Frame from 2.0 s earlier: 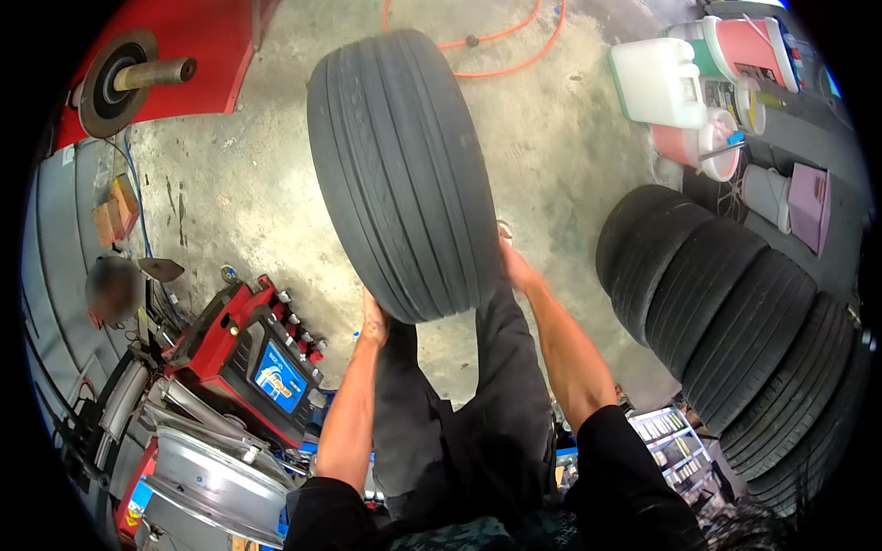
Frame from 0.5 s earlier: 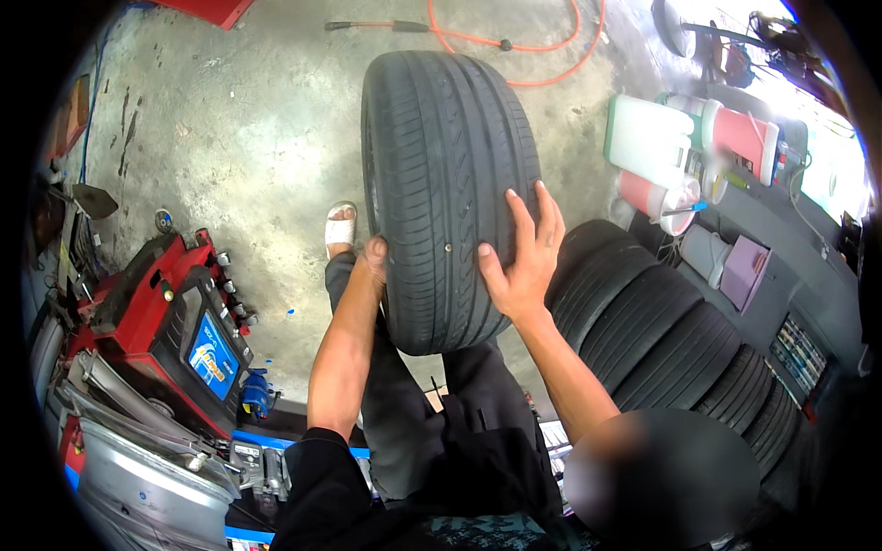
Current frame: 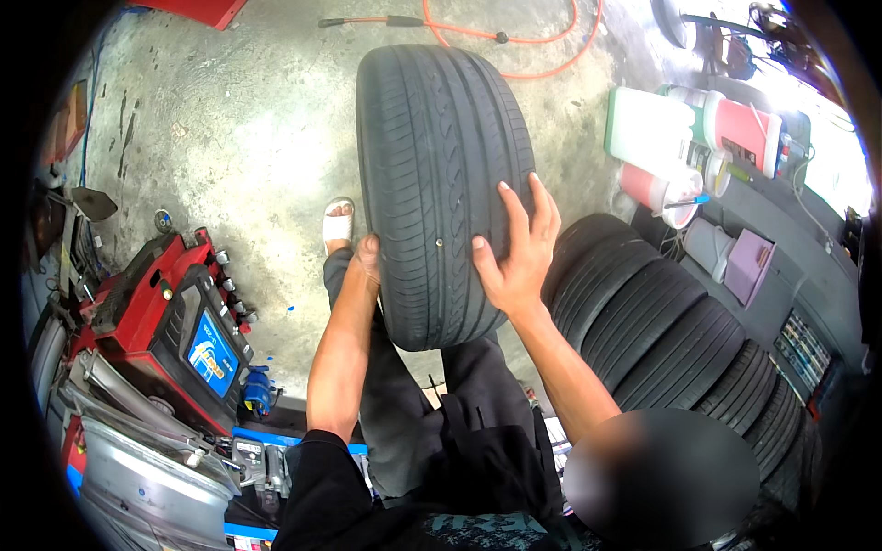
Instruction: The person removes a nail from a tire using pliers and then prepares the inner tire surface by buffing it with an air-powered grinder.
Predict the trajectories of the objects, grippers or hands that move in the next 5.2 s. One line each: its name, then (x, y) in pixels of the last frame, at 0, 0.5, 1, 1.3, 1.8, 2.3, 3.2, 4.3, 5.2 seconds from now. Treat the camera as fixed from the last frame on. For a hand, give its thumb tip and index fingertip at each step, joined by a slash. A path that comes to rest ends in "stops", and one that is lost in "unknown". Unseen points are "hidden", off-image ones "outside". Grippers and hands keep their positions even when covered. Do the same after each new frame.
black car tire: (445, 196) (445, 200) (444, 205) (444, 209) (434, 223) (430, 238) (435, 265) (431, 217) (411, 194)
left hand: (370, 242)/(413, 199) (369, 242)/(412, 200) (375, 252)/(415, 205) (373, 256)/(410, 209) (373, 266)/(376, 247) (413, 306)/(378, 264) (394, 307)/(373, 273) (371, 278)/(382, 269) (407, 272)/(420, 288)
right hand: (477, 238)/(505, 188) (473, 242)/(502, 193) (472, 253)/(502, 205) (471, 259)/(501, 209) (475, 257)/(507, 211) (458, 315)/(493, 275) (455, 306)/(490, 267) (461, 302)/(507, 261) (519, 228)/(558, 185)

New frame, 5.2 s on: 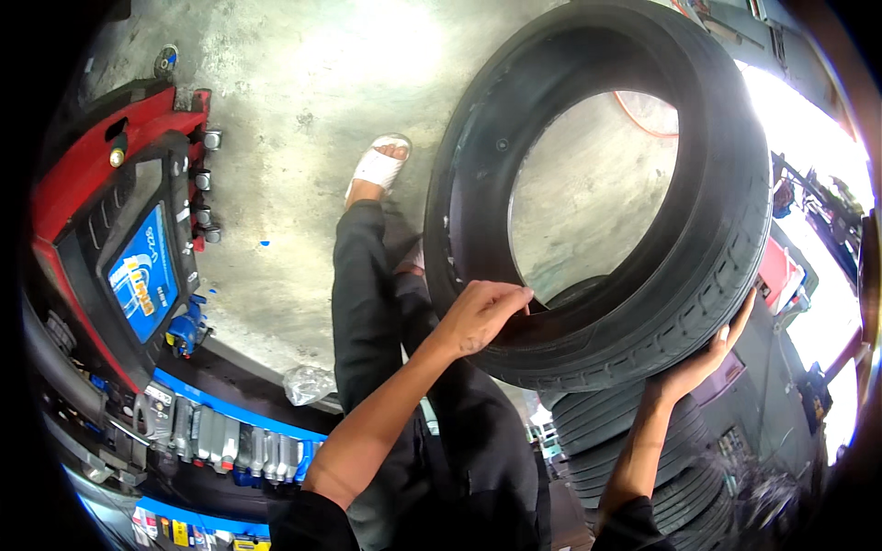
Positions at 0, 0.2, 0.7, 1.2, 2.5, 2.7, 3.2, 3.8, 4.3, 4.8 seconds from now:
black car tire: (597, 196) (603, 179) (617, 145) (588, 203) (495, 334) (503, 328) (581, 266) (630, 149) (600, 199) (587, 177)
left hand: (529, 288)/(518, 310) (531, 268)/(527, 290) (509, 248)/(525, 237) (417, 286)/(425, 281) (479, 459)/(469, 429) (493, 450)/(485, 417) (575, 332)/(567, 319) (590, 197)/(576, 235) (675, 248)/(640, 232) (572, 349)/(546, 297)
right hand: (730, 317)/(750, 287) (769, 278)/(777, 246) (816, 165)/(794, 158) (623, 395)/(681, 375) (570, 438)/(559, 424) (586, 422)/(573, 411) (722, 263)/(695, 243) (713, 268)/(671, 238) (771, 247)/(724, 219) (693, 314)/(681, 293)

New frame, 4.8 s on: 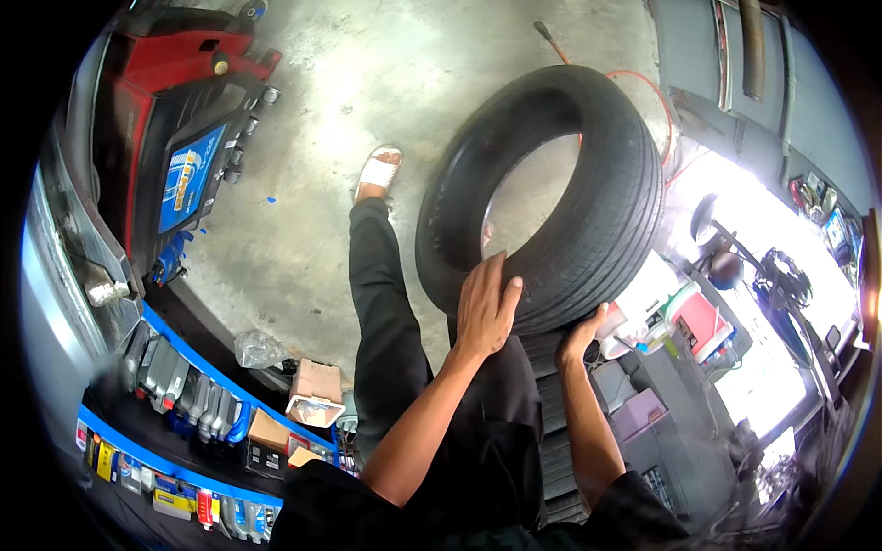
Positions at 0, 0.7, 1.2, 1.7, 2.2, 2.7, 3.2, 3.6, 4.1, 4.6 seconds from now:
black car tire: (540, 200) (543, 210) (543, 210) (532, 208) (525, 211) (474, 229) (465, 260) (453, 264) (452, 277) (456, 285)
left hand: (515, 282)/(503, 253) (314, 325)/(319, 317) (310, 335)/(304, 319) (529, 337)/(549, 292) (516, 354)/(538, 311) (466, 371)/(436, 354) (489, 348)/(437, 351) (457, 367)/(414, 360) (501, 355)/(462, 339) (538, 343)/(512, 329)
right hand: (604, 305)/(598, 299) (463, 398)/(461, 370) (530, 405)/(525, 393) (560, 422)/(554, 414) (560, 421)/(557, 415) (672, 360)/(665, 354) (678, 367)/(671, 360) (680, 367)/(675, 357) (699, 332)/(694, 321) (730, 255)/(721, 250)

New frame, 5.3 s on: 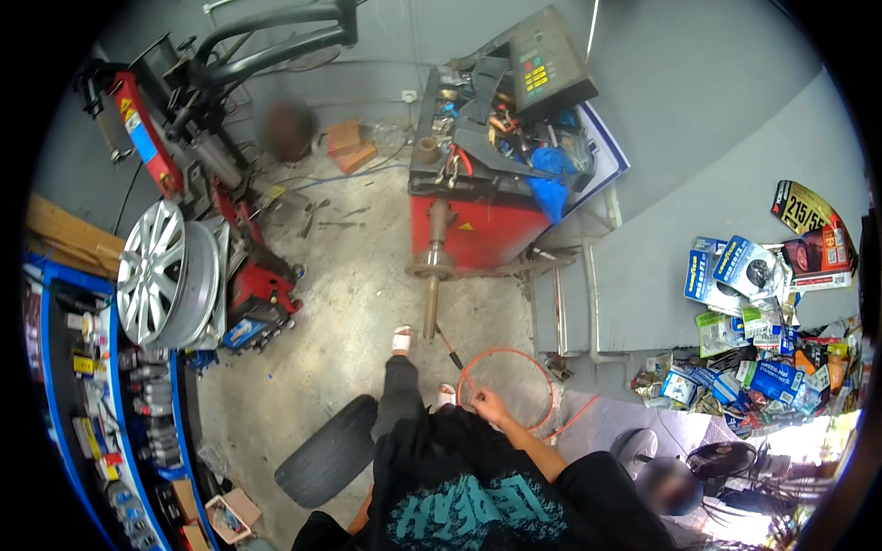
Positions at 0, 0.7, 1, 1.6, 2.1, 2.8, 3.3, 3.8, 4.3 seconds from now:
black car tire: (331, 452) (331, 452) (331, 452) (331, 452) (331, 452) (331, 452) (323, 457) (310, 462) (309, 462)
red-handled pliers: (453, 163) (453, 163) (457, 162) (445, 160) (355, 273) (310, 447) (310, 438) (286, 461) (281, 467)
left hand: (382, 472)/(381, 472) (306, 317)/(311, 319) (310, 339)/(313, 341) (298, 283)/(299, 286) (363, 269)/(376, 287) (332, 430)/(350, 432) (318, 479)/(328, 500) (292, 495)/(304, 512) (288, 498)/(300, 514)
right hand: (472, 398)/(475, 397) (452, 208)/(469, 197) (446, 180)/(480, 171) (452, 167)/(455, 180) (331, 277)/(353, 276) (304, 416)/(300, 434) (304, 419)/(298, 438) (278, 442)/(274, 464) (272, 449)/(269, 471)

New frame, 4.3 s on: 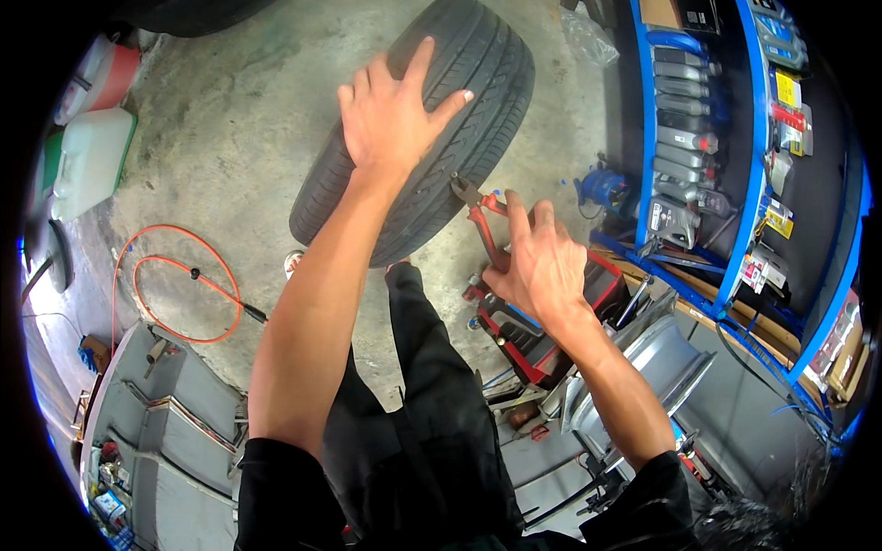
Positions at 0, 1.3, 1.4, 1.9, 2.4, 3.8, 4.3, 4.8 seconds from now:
black car tire: (416, 132) (416, 123) (415, 125) (408, 122) (408, 121) (404, 120) (400, 114) (408, 121)
red-handled pliers: (478, 214) (475, 186) (475, 191) (457, 193) (448, 199) (447, 180) (453, 152) (558, 115)
small metal nail: (453, 174) (447, 147) (450, 151) (443, 160) (439, 173) (425, 144) (419, 111) (502, 65)
left hand: (464, 97)/(426, 45) (456, 76)/(420, 29) (454, 79)/(419, 30) (444, 79)/(413, 30) (439, 88)/(419, 37) (432, 72)/(407, 26) (413, 46)/(403, 9) (438, 66)/(431, 31)
right hand: (500, 272)/(514, 197) (498, 235)/(516, 193) (496, 236)/(512, 199) (465, 231)/(482, 197) (455, 224)/(471, 200) (460, 211)/(476, 185) (472, 199)/(487, 168) (604, 164)/(572, 147)

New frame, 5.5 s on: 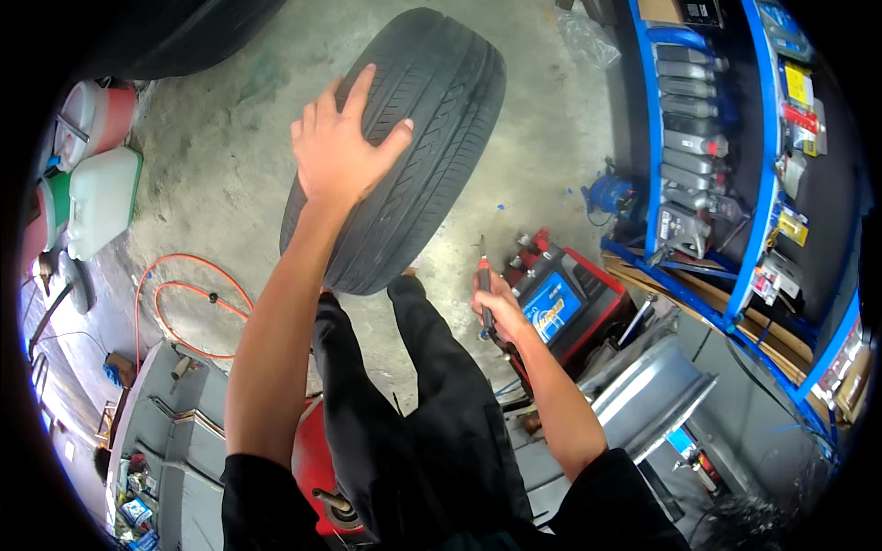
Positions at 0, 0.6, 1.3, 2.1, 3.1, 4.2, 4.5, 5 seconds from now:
black car tire: (395, 152) (396, 157) (344, 190) (348, 221) (359, 242) (332, 207) (269, 223) (257, 224)
red-handled pliers: (485, 282) (474, 222) (457, 203) hidden hidden (382, 224) stops
left hand: (401, 127)/(373, 70) (384, 178)/(382, 97) (291, 245)/(259, 149) (330, 302)/(301, 245) (236, 198)/(230, 183) (240, 219)/(239, 205) (254, 266)/(243, 248) (253, 251)/(245, 237)
right hand: (475, 296)/(474, 284) (470, 242)/(484, 224) (447, 214)/(459, 202) (472, 125)/(436, 96) (292, 258)/(290, 237) (269, 181)/(260, 177) (273, 214)/(261, 213) (261, 227)/(243, 233)

